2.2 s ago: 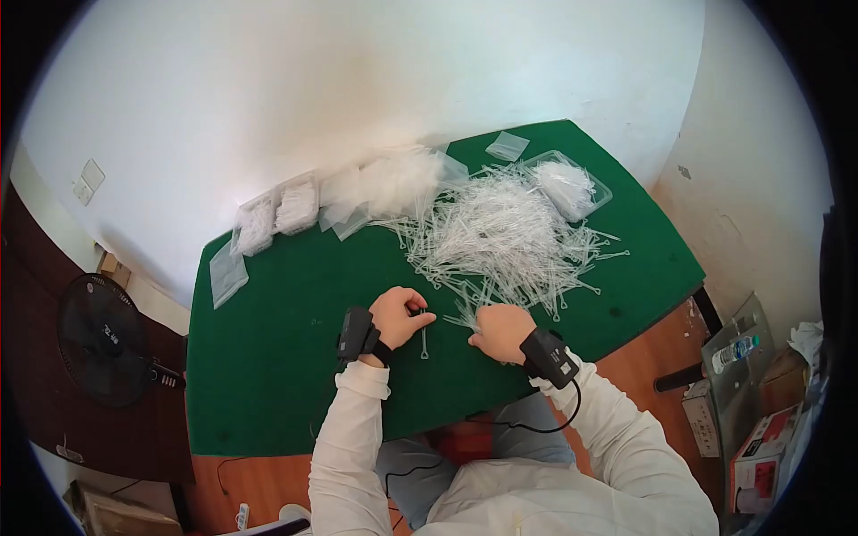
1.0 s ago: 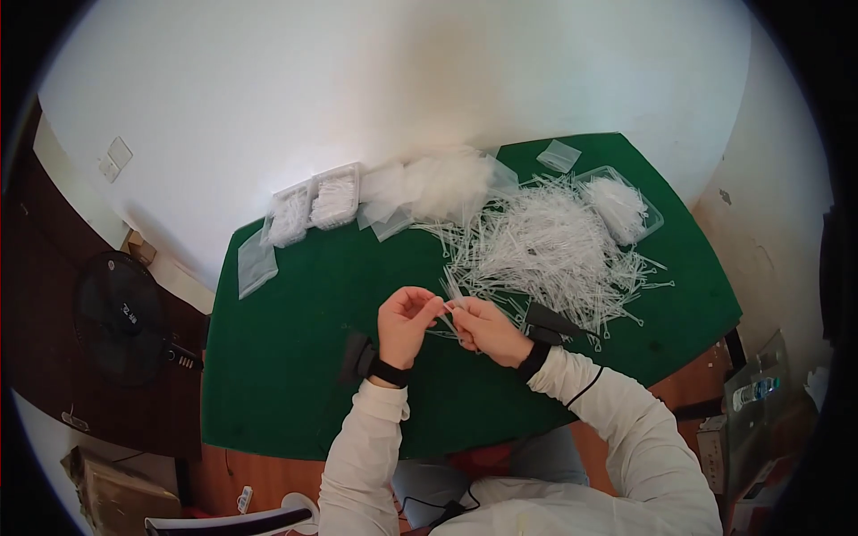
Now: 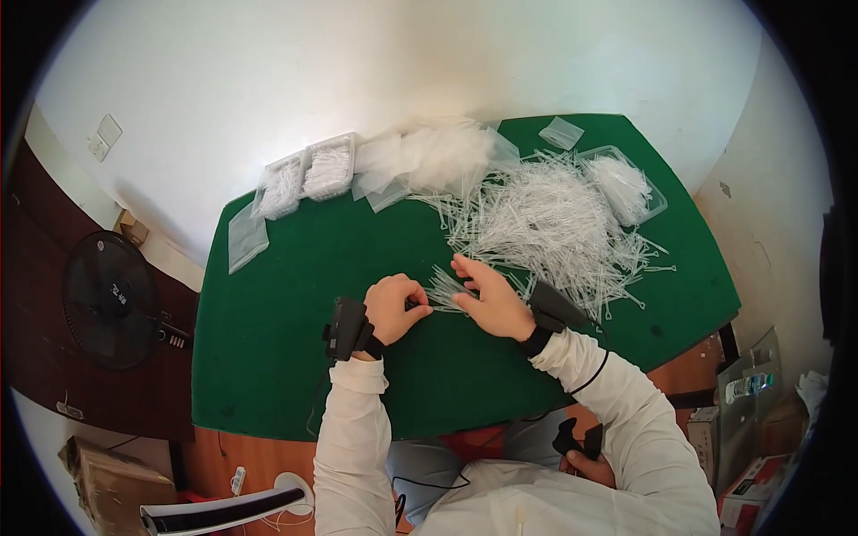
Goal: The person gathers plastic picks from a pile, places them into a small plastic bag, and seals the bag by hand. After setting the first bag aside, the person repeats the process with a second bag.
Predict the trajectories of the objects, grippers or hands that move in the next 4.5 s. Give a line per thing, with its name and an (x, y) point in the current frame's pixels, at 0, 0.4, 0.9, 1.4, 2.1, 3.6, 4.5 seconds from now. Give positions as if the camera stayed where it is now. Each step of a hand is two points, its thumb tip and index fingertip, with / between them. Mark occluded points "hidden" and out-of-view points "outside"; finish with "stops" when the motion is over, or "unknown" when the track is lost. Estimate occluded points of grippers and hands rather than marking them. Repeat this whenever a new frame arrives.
large pile of clear plastic picks: (547, 230) (547, 230) (547, 230) (546, 230) (543, 225) (539, 208) (529, 209)
handful of clear plastic picks: (450, 293) (454, 297) (452, 287) (495, 271) hidden hidden hidden
left hand: (425, 311)/(419, 305) (416, 312)/(410, 307) (429, 287)/(427, 268) (477, 269)/(474, 257) (526, 323)/(496, 265) (515, 278)/(479, 238) (524, 356)/(507, 303)
right hand: (457, 296)/(455, 259) (478, 293)/(474, 277) (488, 286)/(490, 269) (589, 335)/(602, 250) (578, 327)/(602, 246) (580, 294)/(610, 239) (572, 360)/(565, 295)

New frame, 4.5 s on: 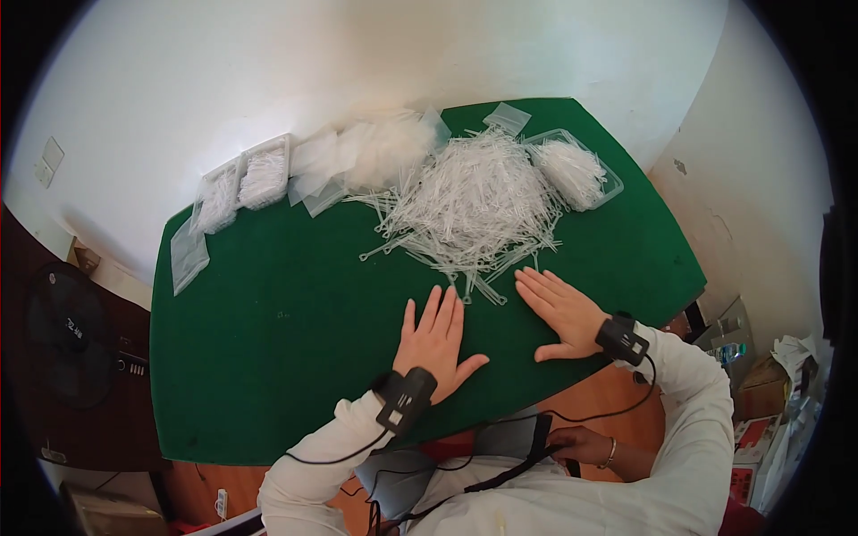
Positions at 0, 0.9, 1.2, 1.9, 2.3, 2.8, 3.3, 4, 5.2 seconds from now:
left hand: (481, 356)/(457, 301) (428, 324)/(424, 299) (367, 290)/(367, 282) (348, 289)/(346, 286) (351, 291)/(348, 288) unknown
right hand: (532, 354)/(519, 288) (530, 302)/(506, 275) (501, 317)/(470, 314) (503, 294)/(485, 290) (453, 317)/(435, 313) (444, 280)/(415, 274) (455, 287)/(432, 284) (471, 276)/(454, 273) (399, 325)/(394, 321)

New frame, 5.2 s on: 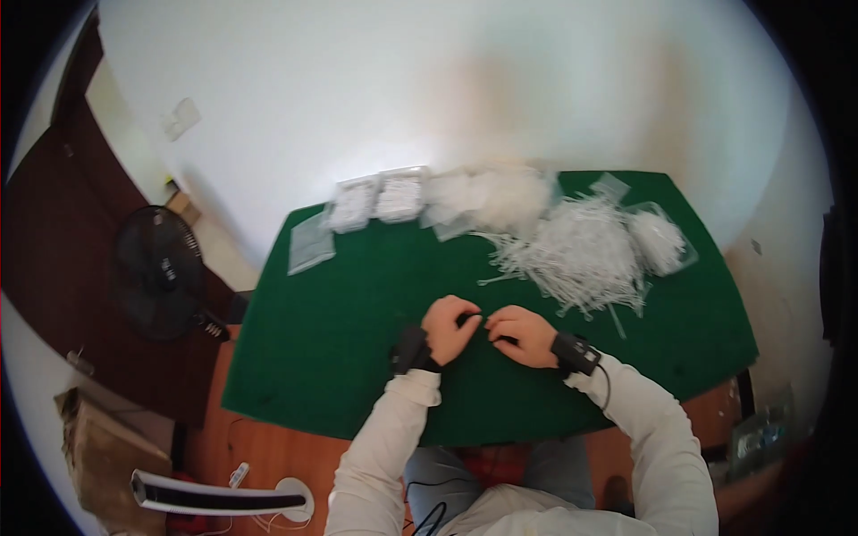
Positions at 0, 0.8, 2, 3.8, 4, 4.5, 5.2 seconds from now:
left hand: (476, 317)/(473, 311) (484, 316)/(480, 308) (494, 311)/(490, 306) (502, 327)/(503, 320) (503, 328)/(503, 320) (504, 325)/(503, 318) (512, 325)/(510, 320)

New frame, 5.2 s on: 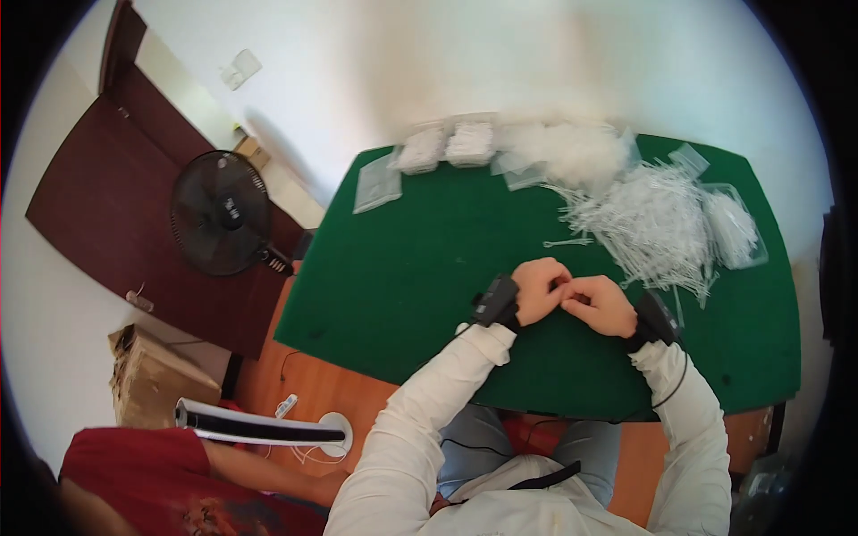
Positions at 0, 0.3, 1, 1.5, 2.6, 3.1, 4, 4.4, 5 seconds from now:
small bunch of clear plastic picks: hidden hidden (580, 242) (561, 249) (560, 250) (567, 255) (552, 254) stops
left hand: (568, 288)/(567, 283) (554, 291)/(553, 284) (564, 249)/(556, 243) (534, 264)/(525, 260) (545, 265)/(525, 258) (570, 252)/(542, 253) (545, 248)/(532, 255) (534, 249)/(537, 247) (552, 259)/(529, 252)

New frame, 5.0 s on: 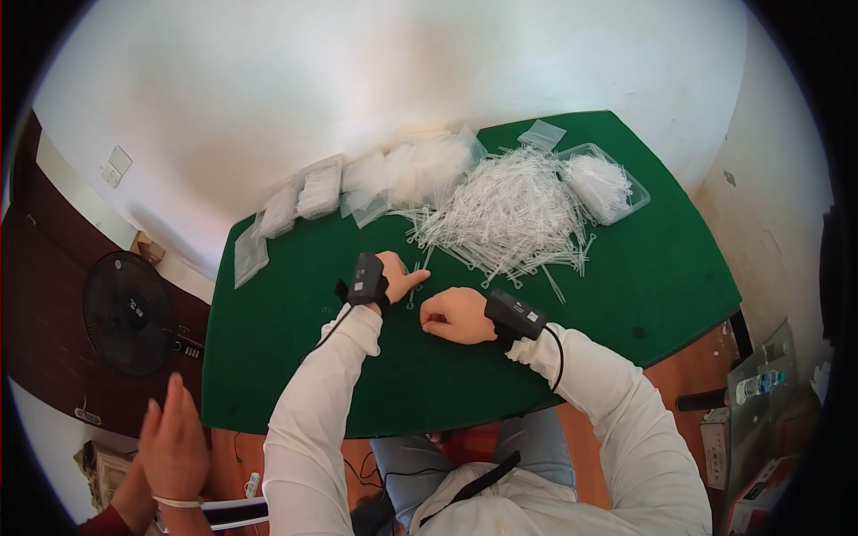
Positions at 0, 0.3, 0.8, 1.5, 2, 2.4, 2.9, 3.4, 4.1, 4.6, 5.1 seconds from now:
small bunch of clear plastic picks: (417, 279) (412, 273) (421, 283) (426, 286) (430, 286) (414, 260) (420, 268) stops
left hand: (421, 278)/(398, 278) (416, 285)/(400, 287) (419, 288)/(402, 288) (420, 301)/(410, 296) (424, 302)/(416, 301) (417, 276)/(413, 272) (409, 284)/(399, 262) (404, 280)/(400, 267) (399, 289)/(398, 281) (387, 277)/(386, 270) (378, 266)/(379, 261)
right hand: (431, 329)/(431, 326) (429, 329)/(430, 327) (431, 329)/(431, 326) (429, 329)/(431, 326) (442, 292)/(443, 290) (451, 268)/(455, 268) (448, 272)/(452, 269) (416, 195)/(405, 151) (435, 185)/(421, 174) (436, 228)/(433, 222) (416, 280)/(439, 263)

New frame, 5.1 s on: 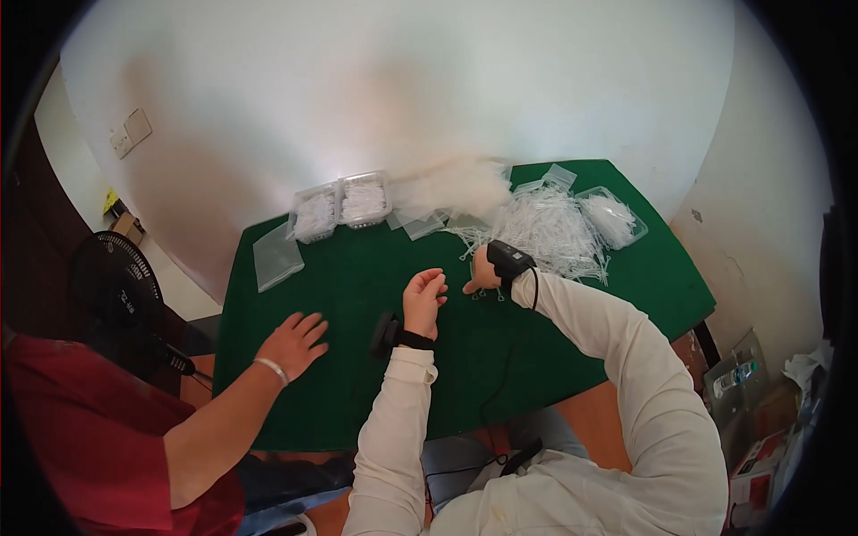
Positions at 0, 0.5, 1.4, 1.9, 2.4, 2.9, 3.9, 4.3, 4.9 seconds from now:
left hand: (440, 276)/(439, 271) (461, 287)/(465, 286) (468, 299)/(467, 296) (471, 308)/(473, 300) (470, 310)/(473, 303) (453, 278)/(456, 275) (326, 279)/(327, 282) (336, 269)/(342, 267) (370, 266)/(376, 265)
right hand: (467, 292)/(485, 278) (465, 304)/(471, 306) (471, 298)/(466, 285) (455, 365)/(425, 338) (431, 356)/(417, 326) (460, 308)/(459, 296) (403, 361)/(396, 362) (414, 373)/(410, 368) (418, 357)/(422, 344)

